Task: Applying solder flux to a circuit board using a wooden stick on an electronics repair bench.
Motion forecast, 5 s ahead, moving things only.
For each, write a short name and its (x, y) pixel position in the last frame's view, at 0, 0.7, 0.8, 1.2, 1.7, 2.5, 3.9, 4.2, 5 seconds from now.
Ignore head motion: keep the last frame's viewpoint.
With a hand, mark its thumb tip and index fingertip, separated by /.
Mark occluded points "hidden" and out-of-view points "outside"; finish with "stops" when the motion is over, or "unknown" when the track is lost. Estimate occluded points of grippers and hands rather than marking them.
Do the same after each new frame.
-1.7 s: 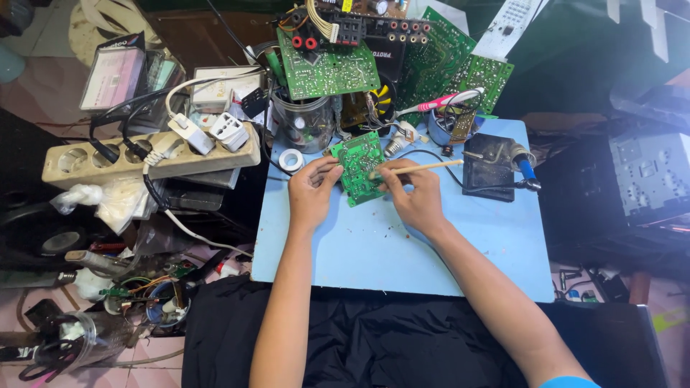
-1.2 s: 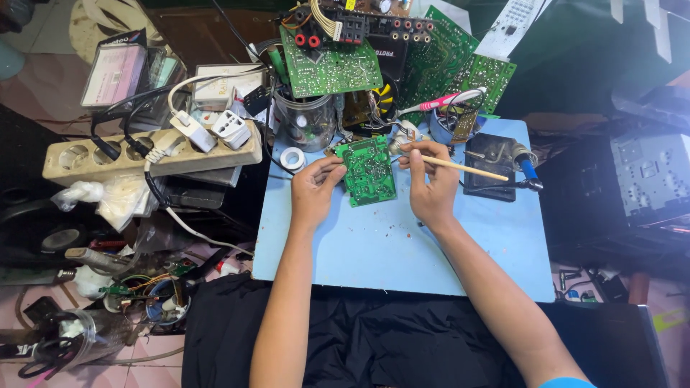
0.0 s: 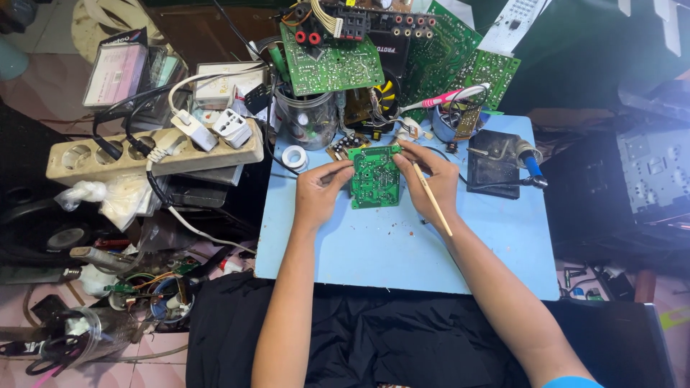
small green circuit board: (375, 177) (371, 189) (372, 190) (370, 194) (370, 193) (371, 187) (363, 188) (367, 189) (373, 194)
wooden-handled brush stick: (431, 197) (425, 201) (427, 203) (425, 210) (422, 212) (418, 207) (411, 211) (412, 206) (397, 210)
left hand: (352, 168)/(350, 160) (355, 167)/(349, 156) (354, 168)/(349, 157) (354, 169)/(350, 164) (351, 166)/(349, 166) (354, 168)/(350, 165) (353, 165)/(348, 174) (355, 168)/(351, 174) (353, 170)/(361, 181)
right hand: (397, 155)/(400, 142) (392, 161)/(394, 148) (394, 161)/(392, 149) (390, 167)/(388, 156) (391, 164)/(387, 156) (395, 161)/(390, 152) (388, 166)/(386, 154) (389, 163)/(389, 149) (372, 175)/(377, 162)

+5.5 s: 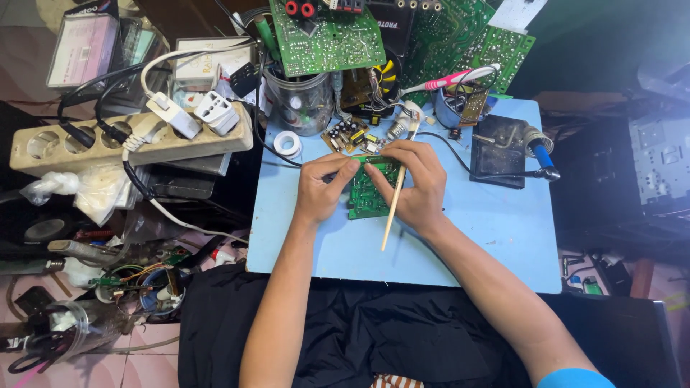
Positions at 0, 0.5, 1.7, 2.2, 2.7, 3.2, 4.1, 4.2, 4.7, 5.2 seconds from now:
small green circuit board: (372, 186) (374, 184) (375, 168) (376, 170) (377, 170) (375, 170) (376, 182) (376, 182) (365, 164) (368, 164)
wooden-handled brush stick: (394, 204) (400, 201) (450, 167) (423, 180) (429, 180) (424, 172) (433, 168) (426, 168) (429, 167) (426, 162)
left hand: (357, 160)/(366, 160) (349, 163)/(359, 181) (351, 156)/(346, 145) (354, 161)/(349, 145) (353, 161)/(348, 144) (351, 159)/(347, 142) (354, 160)/(349, 142) (356, 161)/(351, 144) (340, 149)/(335, 137) (347, 156)/(333, 130)
right hand: (369, 162)/(382, 153) (371, 161)/(384, 151) (397, 155)/(405, 149) (377, 161)/(377, 161) (384, 155)/(382, 159) (377, 160)/(377, 159) (379, 158)/(381, 156) (375, 160)/(378, 157) (387, 153)/(386, 147) (387, 155)/(387, 146)

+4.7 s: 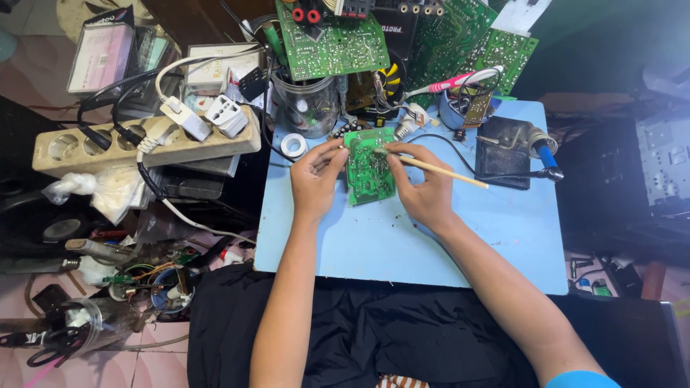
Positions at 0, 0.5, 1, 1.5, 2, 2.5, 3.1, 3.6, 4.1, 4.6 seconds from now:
small green circuit board: (370, 166) (373, 166) (378, 163) (369, 155) (367, 151) (375, 157) stops
wooden-handled brush stick: (432, 168) (430, 163) (444, 155) (437, 160) (437, 153) (463, 150) (436, 127) (438, 134) (444, 149) (433, 147)
left hand: (346, 151)/(341, 139) (353, 158)/(339, 132) (366, 166)/(353, 147) (355, 160)/(344, 148) stops
right hand: (391, 155)/(390, 149) (391, 156)/(391, 148) (397, 151)/(402, 141) (396, 152)/(399, 144) (396, 154)/(397, 150) (414, 144)/(418, 142) (403, 147)/(402, 139) (401, 146)/(404, 145) (399, 150)/(409, 139) (392, 166)/(395, 151)

